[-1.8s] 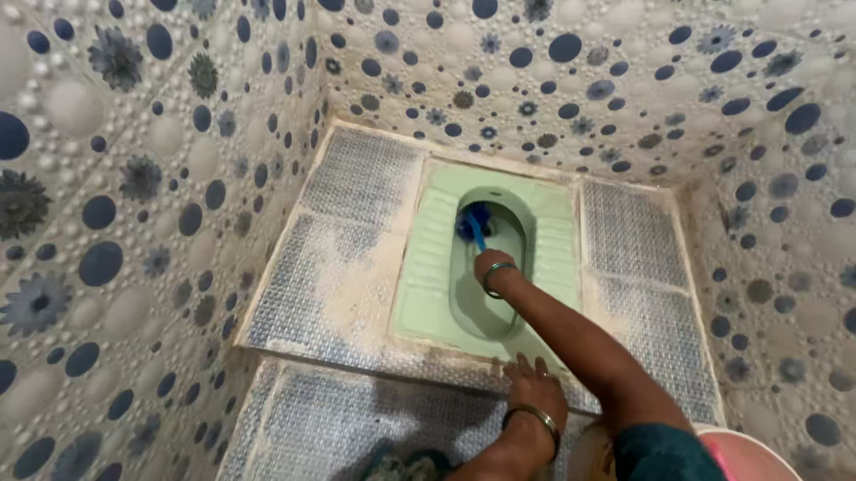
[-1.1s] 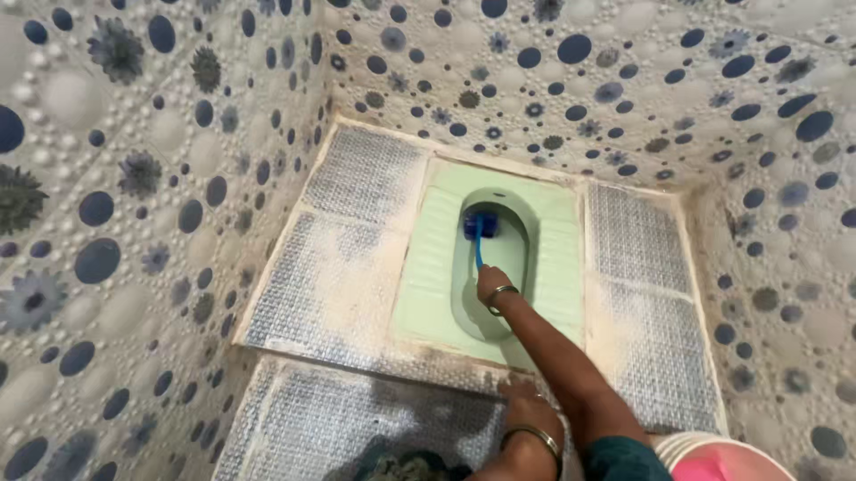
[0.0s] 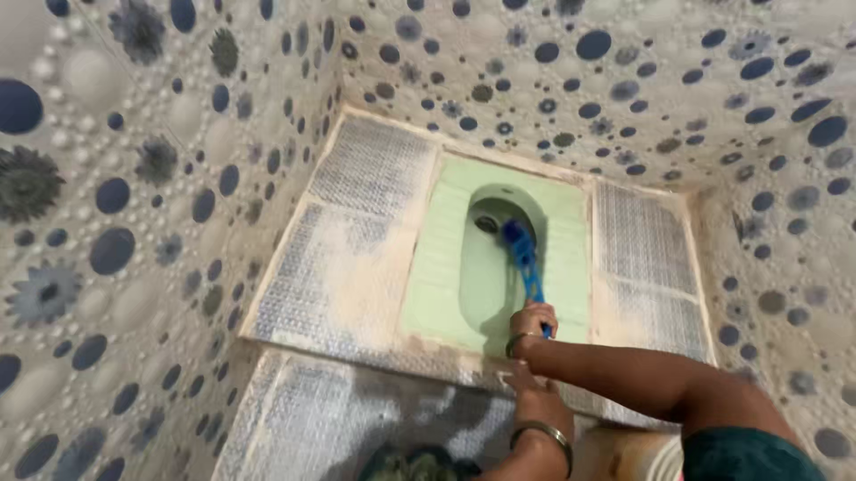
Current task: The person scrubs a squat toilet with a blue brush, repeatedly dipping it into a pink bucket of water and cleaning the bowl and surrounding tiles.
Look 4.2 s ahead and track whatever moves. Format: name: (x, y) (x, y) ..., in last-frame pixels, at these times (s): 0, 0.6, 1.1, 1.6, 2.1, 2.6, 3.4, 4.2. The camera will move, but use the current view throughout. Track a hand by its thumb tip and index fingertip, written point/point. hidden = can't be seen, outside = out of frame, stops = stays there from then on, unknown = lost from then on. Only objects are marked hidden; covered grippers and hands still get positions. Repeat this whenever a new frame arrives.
blue toilet brush: (530, 273) (528, 298) (500, 291) (560, 249) (596, 253) (563, 253) (559, 255) (569, 254)
left hand: (562, 415)/(548, 378) (552, 424)/(541, 415) (548, 449)/(536, 403) (559, 439)/(538, 396) (566, 400)/(554, 369) (637, 404)/(596, 404) (673, 430)/(617, 407) (672, 441)/(617, 392)
right hand: (541, 321)/(545, 310) (545, 366)/(549, 347) (518, 351)/(520, 321) (603, 262)/(598, 259) (647, 286)/(633, 275) (560, 313)/(567, 287) (578, 310)/(577, 285) (582, 309)/(579, 281)

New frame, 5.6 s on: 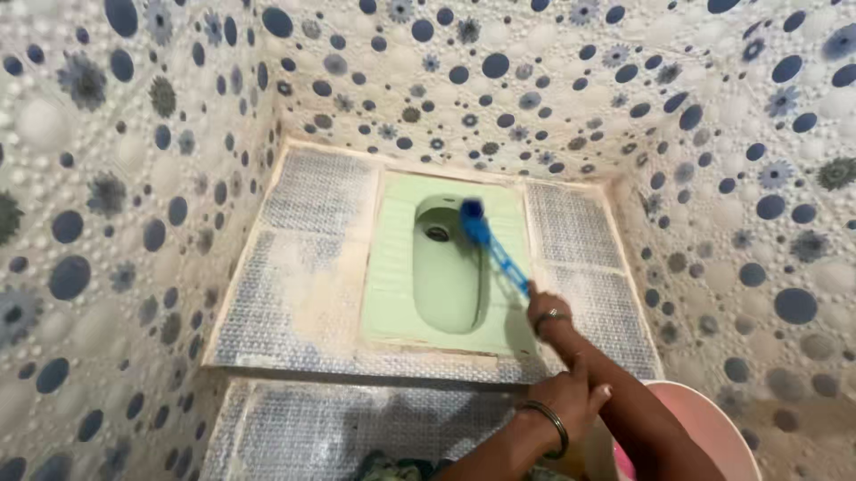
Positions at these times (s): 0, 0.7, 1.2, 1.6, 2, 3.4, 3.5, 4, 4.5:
blue toilet brush: (499, 255) (510, 249) (528, 270) (523, 269) (536, 264) (527, 270) (519, 278) (514, 272) (511, 281)
left hand: (604, 392)/(574, 359) (585, 388)/(558, 345) (592, 388)/(567, 394) (634, 407)/(596, 402) (626, 411)/(601, 399) (632, 425)/(596, 406) (640, 429)/(609, 417) (607, 406)/(590, 420) (575, 400)/(573, 393)
right hand: (538, 298)/(529, 277) (550, 304)/(544, 279) (547, 329)/(549, 320) (541, 329)/(540, 308) (536, 318)/(540, 309) (542, 325)/(538, 303) (543, 335)/(537, 313) (572, 306)/(550, 283) (577, 286)/(558, 285)

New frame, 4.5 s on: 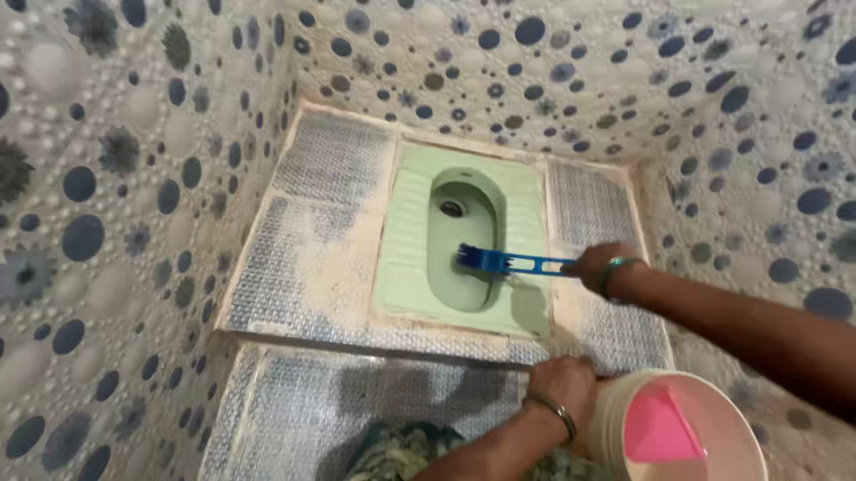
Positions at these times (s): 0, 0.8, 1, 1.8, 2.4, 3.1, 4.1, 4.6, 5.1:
blue toilet brush: (522, 265) (503, 198) (504, 239) (528, 218) (452, 256) (447, 233) (421, 193) (434, 306) (611, 369)
left hand: (584, 390)/(582, 382) (582, 380)/(575, 379) (576, 380)/(570, 379) (577, 369)/(563, 337) (544, 330)/(533, 294) (547, 341)/(530, 298) (514, 321)/(499, 278) (542, 353)/(540, 354) (587, 428)/(581, 418)
right hand: (591, 274)/(571, 271) (538, 218)/(532, 215) (555, 244)/(536, 240) (565, 263)/(554, 237) (473, 313)/(471, 286) (469, 295)/(465, 262) (453, 252)/(442, 221) (490, 375)/(499, 359) (680, 450)/(650, 396)

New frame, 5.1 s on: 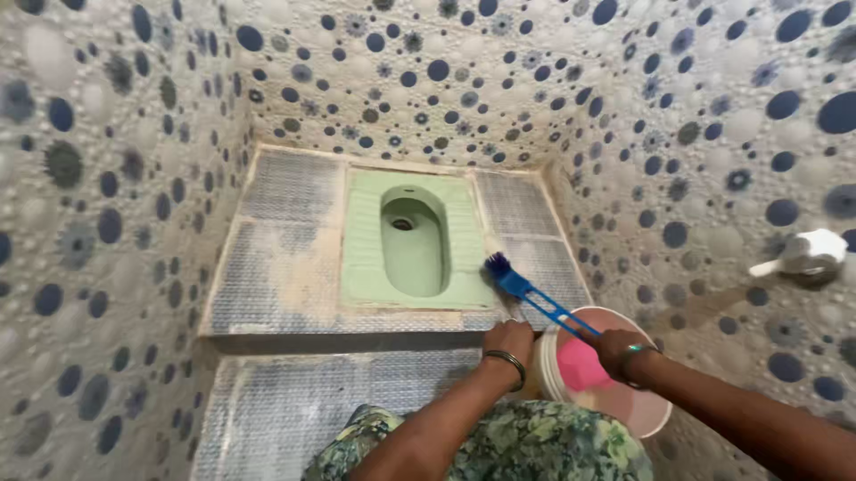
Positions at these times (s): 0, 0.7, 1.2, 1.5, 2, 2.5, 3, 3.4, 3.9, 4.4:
blue toilet brush: (544, 305) (480, 208) (482, 246) (488, 269) (482, 262) (492, 271) (490, 289) (487, 286) (484, 255) (487, 234)
left hand: (527, 345)/(522, 341) (543, 273)/(507, 271) (572, 303)/(559, 302) (546, 314)/(520, 323) (525, 307)/(511, 312) (538, 313)/(524, 319) (561, 326)/(557, 336) (554, 325)/(550, 334) (536, 305)/(527, 307) (546, 315)/(524, 295)
right hand: (602, 352)/(576, 319) (494, 261)/(494, 237) (512, 294)/(501, 274) (510, 323)/(513, 312) (484, 316)/(495, 325) (494, 323)/(502, 326) (526, 359)/(530, 357) (521, 352)/(522, 347) (499, 298)/(500, 281) (481, 266)/(492, 250)

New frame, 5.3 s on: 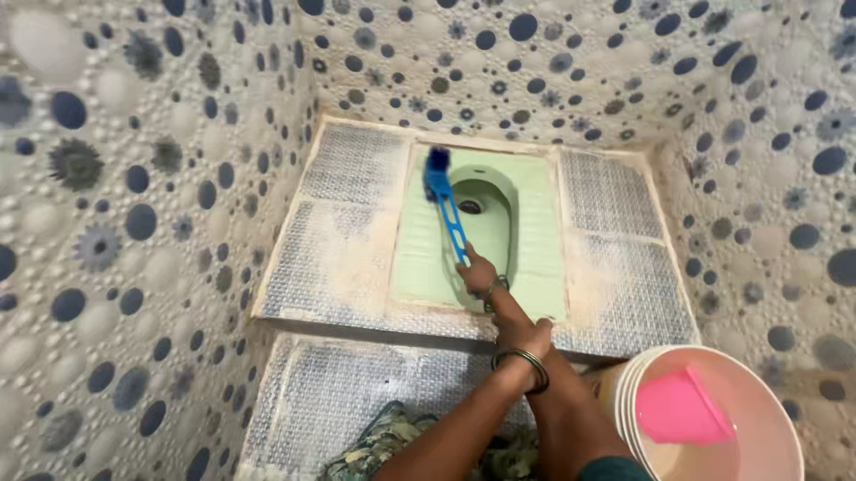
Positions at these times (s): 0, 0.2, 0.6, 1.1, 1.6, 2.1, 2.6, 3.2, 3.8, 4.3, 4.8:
blue toilet brush: (449, 218) (439, 223) (445, 243) (447, 281) (453, 325) (502, 325) (574, 347) (636, 337) (634, 335) (584, 309) (560, 298)
left hand: (547, 323)/(496, 320) (548, 325)/(514, 334) (543, 322)/(522, 339) (521, 350)/(502, 348) (517, 351)/(501, 345) (554, 370)/(537, 364) (594, 392)/(571, 377) (607, 385)/(589, 381) (615, 363)/(597, 374) (624, 352)/(616, 352) (602, 329)/(600, 338)
right hand: (456, 263)/(464, 240) (454, 276)/(459, 249) (460, 300)/(468, 273) (498, 345)/(491, 312) (528, 388)/(518, 351) (563, 396)/(551, 356) (651, 416)/(630, 380) (680, 410)/(662, 372) (659, 392)/(662, 385) (606, 368)/(604, 346) (575, 352)/(582, 330)

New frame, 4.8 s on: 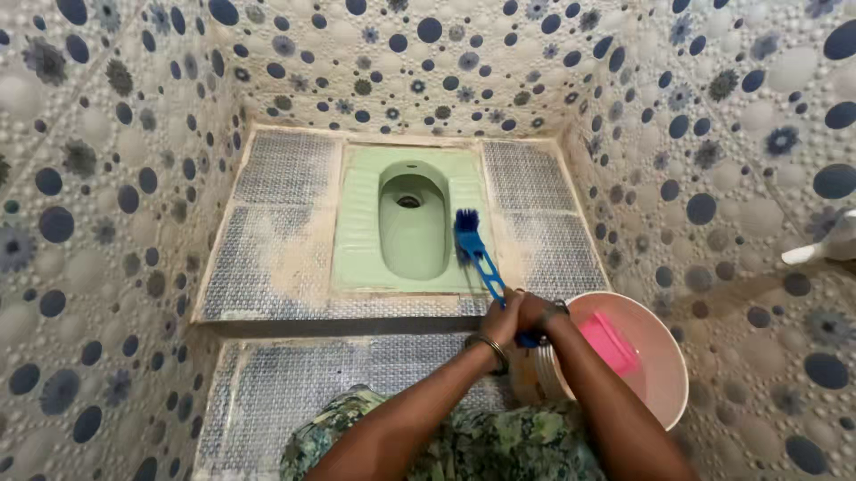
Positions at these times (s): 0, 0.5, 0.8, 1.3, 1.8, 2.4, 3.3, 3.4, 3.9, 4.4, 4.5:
blue toilet brush: (488, 274) (486, 254) (476, 251) (517, 255) (505, 246) (542, 253) (517, 249) (540, 253) (563, 249) (540, 247) (523, 241)
left hand: (518, 291)/(521, 302) (513, 285)/(493, 302) (475, 280)/(480, 295) (515, 306)/(513, 291) (517, 301)/(510, 300) (521, 299)/(512, 302) (511, 303)/(500, 294) (517, 304)/(507, 288) (531, 308)/(530, 278) stops
right hand: (507, 322)/(514, 303) (491, 302)/(496, 286) (478, 289)/(491, 291) (502, 275)/(506, 288) (500, 273)/(514, 263) (517, 274)/(522, 274) (503, 276)/(505, 281) (511, 270)/(510, 274) (532, 260)/(534, 259) (524, 262)/(526, 262) (519, 266)/(520, 261)

